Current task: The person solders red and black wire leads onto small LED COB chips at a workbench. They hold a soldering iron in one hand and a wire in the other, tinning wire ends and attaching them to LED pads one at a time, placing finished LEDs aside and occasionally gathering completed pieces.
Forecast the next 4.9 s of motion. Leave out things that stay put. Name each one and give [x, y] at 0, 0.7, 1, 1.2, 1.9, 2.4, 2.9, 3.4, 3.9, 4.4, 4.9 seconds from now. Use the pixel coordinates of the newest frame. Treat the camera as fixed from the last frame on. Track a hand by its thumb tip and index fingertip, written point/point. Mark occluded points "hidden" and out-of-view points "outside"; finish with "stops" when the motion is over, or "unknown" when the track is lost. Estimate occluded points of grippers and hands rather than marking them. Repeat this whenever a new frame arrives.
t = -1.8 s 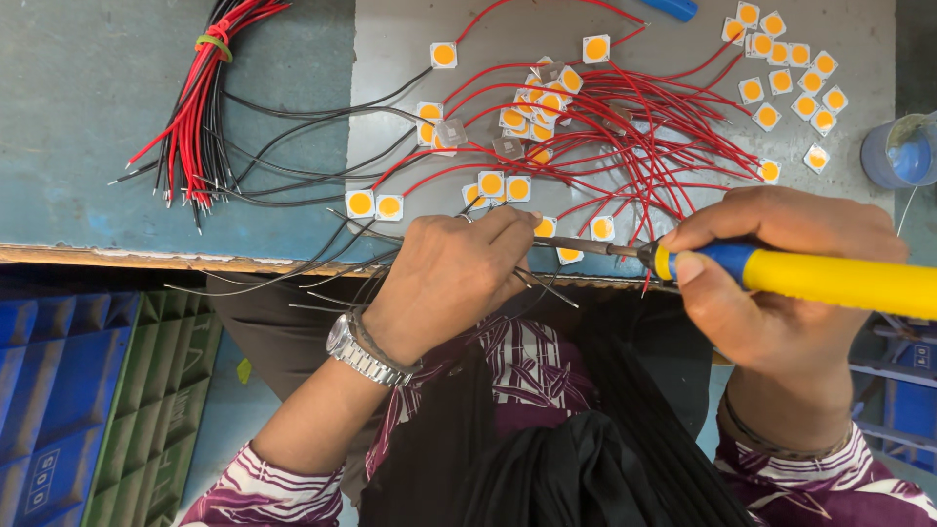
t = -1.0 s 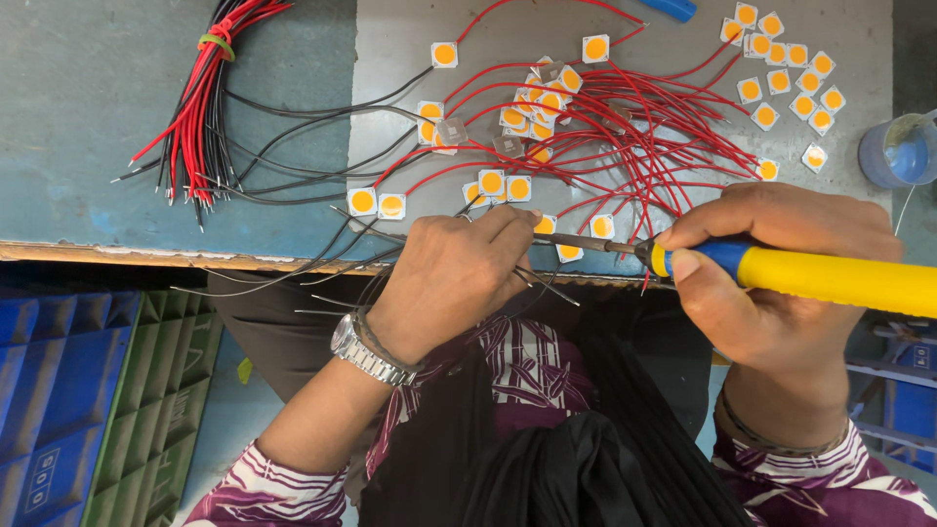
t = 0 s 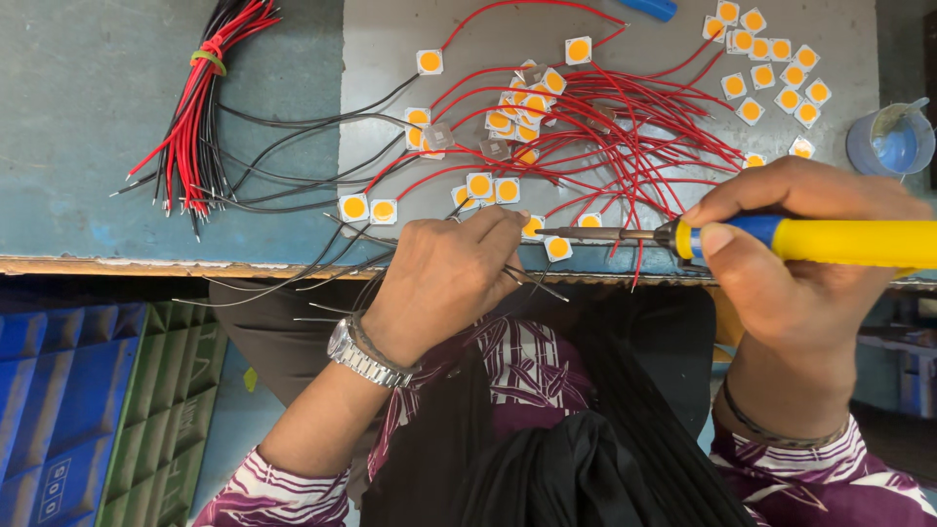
yellow and blue soldering iron: [750, 237] [807, 248] [822, 296] [809, 340] [847, 365] [843, 300] [708, 211] [637, 190] [662, 186] [640, 190] [642, 193]
left hand: [513, 270]/[518, 229] [504, 259]/[513, 232] [495, 261]/[489, 256] [487, 268]/[480, 267] [439, 283]/[438, 285] [504, 250]/[499, 240] [455, 187]/[460, 180] [560, 280]/[556, 262] [546, 264]/[538, 252] [570, 269]/[562, 261] [566, 277]/[556, 264]
right hand: [704, 226]/[711, 220] [832, 259]/[816, 234] [846, 318]/[825, 282] [808, 377]/[828, 340] [816, 392]/[853, 368] [849, 351]/[868, 297] [673, 250]/[698, 219] [600, 243]/[625, 194] [606, 240]/[643, 191] [601, 239]/[629, 192] [593, 249]/[631, 198]

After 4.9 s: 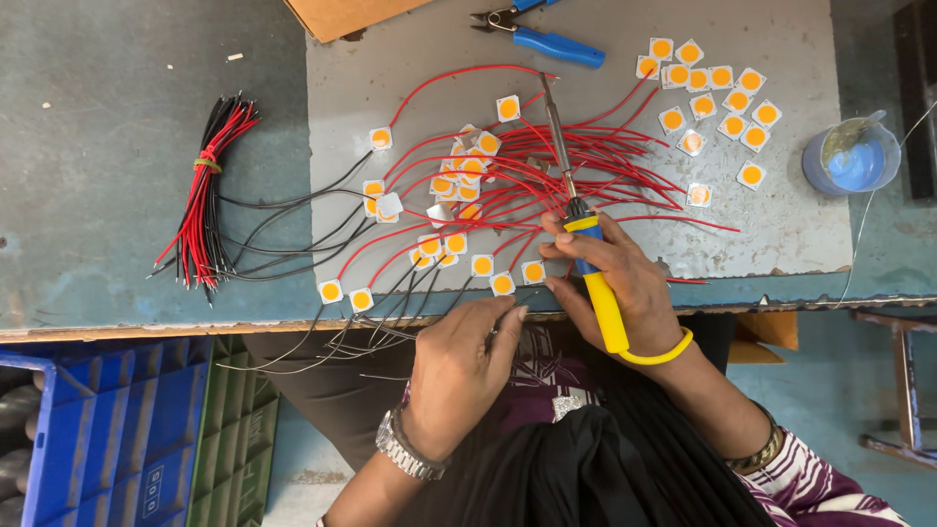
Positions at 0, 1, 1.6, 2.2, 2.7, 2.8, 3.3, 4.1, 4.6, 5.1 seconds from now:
yellow and blue soldering iron: [583, 231] [770, 282] [729, 307] [720, 300] [692, 315] [694, 312] [702, 295] [698, 287] [710, 287] [719, 286]
right hand: [549, 283]/[564, 242] [756, 324]/[783, 269] [698, 307]/[701, 285] [680, 291]/[686, 274] [640, 301]/[653, 287] [645, 297]/[659, 284] [658, 282]/[669, 270] [648, 272]/[661, 267] [668, 274]/[675, 265] [674, 275]/[680, 263]

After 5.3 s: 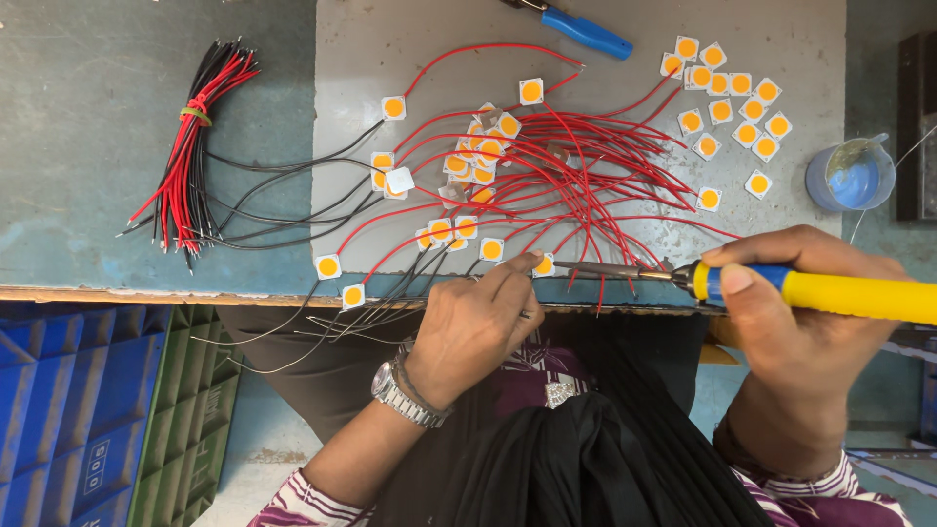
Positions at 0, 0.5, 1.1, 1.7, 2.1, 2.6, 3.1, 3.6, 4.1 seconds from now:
yellow and blue soldering iron: [754, 284] outside [702, 315] [710, 320] [702, 314] [707, 312] [696, 308] [716, 309] [700, 310]
right hand: [728, 272]/[726, 266] outside [688, 300]/[686, 293] [700, 302]/[695, 297] [689, 297]/[687, 291] [697, 291]/[694, 293] [675, 286]/[678, 290] [695, 285]/[695, 288] [672, 289]/[678, 288]

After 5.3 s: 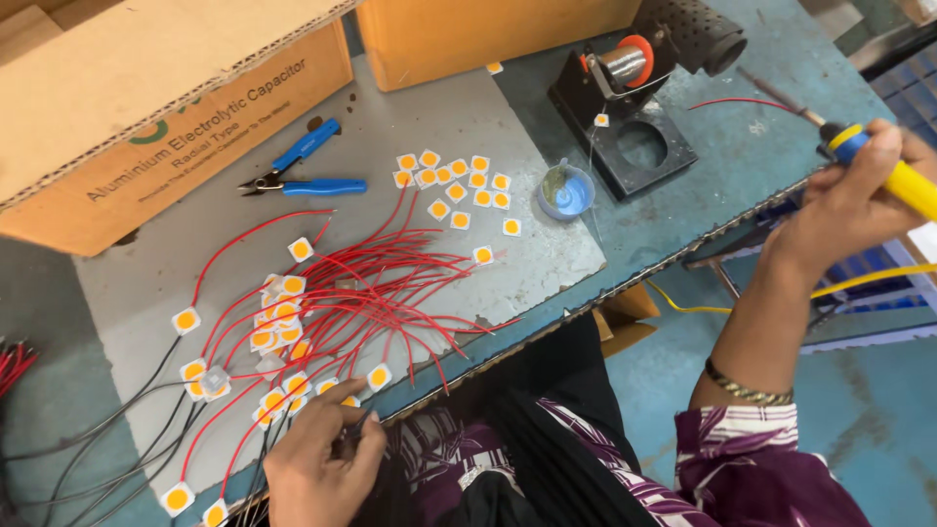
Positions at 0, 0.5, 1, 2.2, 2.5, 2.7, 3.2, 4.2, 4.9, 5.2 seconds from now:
bunch of LED chips with red and black leads: hidden hidden hidden hidden hidden hidden hidden [282, 361] [271, 344] [269, 350]
LED chip with red and black leads: [177, 499] [177, 499] [177, 499] [116, 426] hidden hidden hidden hidden hidden hidden
LED chip with red and black leads: [215, 514] [215, 514] [215, 514] [110, 460] hidden hidden hidden hidden hidden hidden
left hand: [370, 417]/[359, 416] [363, 392]/[372, 375] [372, 378]/[376, 362] [384, 398]/[380, 357] [353, 385]/[351, 352] [346, 380]/[342, 356] [294, 429]/[288, 391] [305, 437]/[194, 405] [270, 424]/[258, 423] [262, 423]/[245, 419]

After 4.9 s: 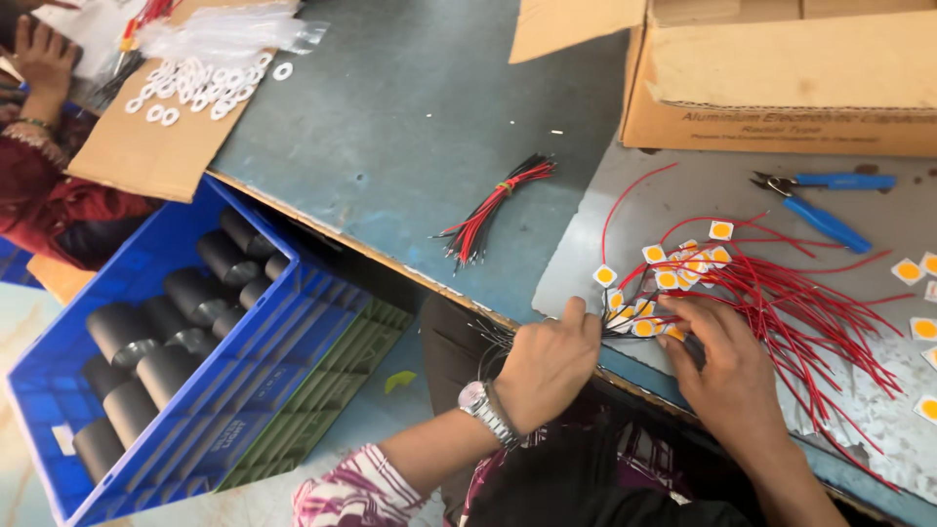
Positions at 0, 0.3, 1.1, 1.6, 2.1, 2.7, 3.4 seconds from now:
bunch of LED chips with red and black leads: [637, 305] [637, 308] [548, 216] [519, 166] outside outside outside
left hand: [582, 345]/[577, 337] [582, 340]/[575, 328] [468, 208]/[463, 189] [563, 111]/[574, 83] outside outside outside
right hand: [661, 341]/[666, 300] [639, 354]/[653, 296] [659, 306]/[664, 253] [792, 323]/[828, 249] outside outside outside

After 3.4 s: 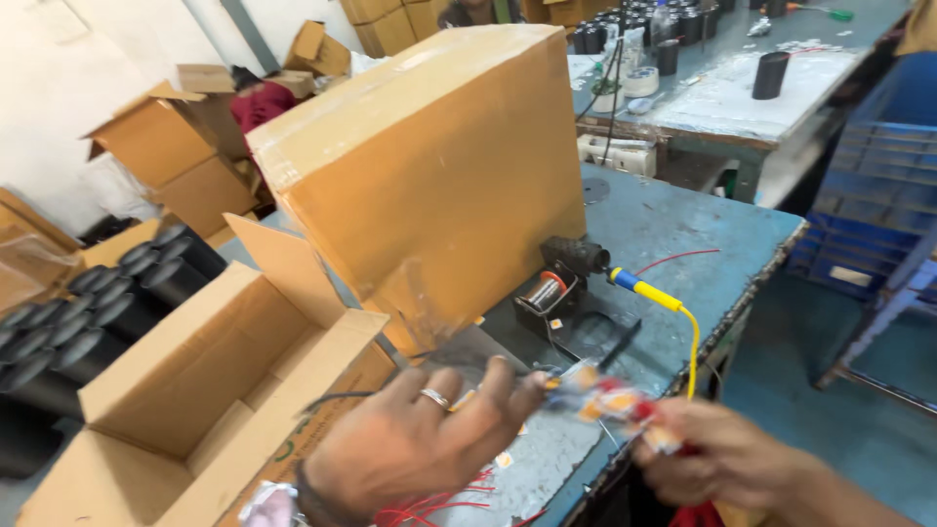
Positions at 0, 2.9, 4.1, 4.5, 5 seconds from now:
bunch of LED chips with red and black leads: [603, 398] [600, 243] hidden hidden hidden
right hand: [670, 405]/[651, 452] [601, 264]/[612, 258] unknown

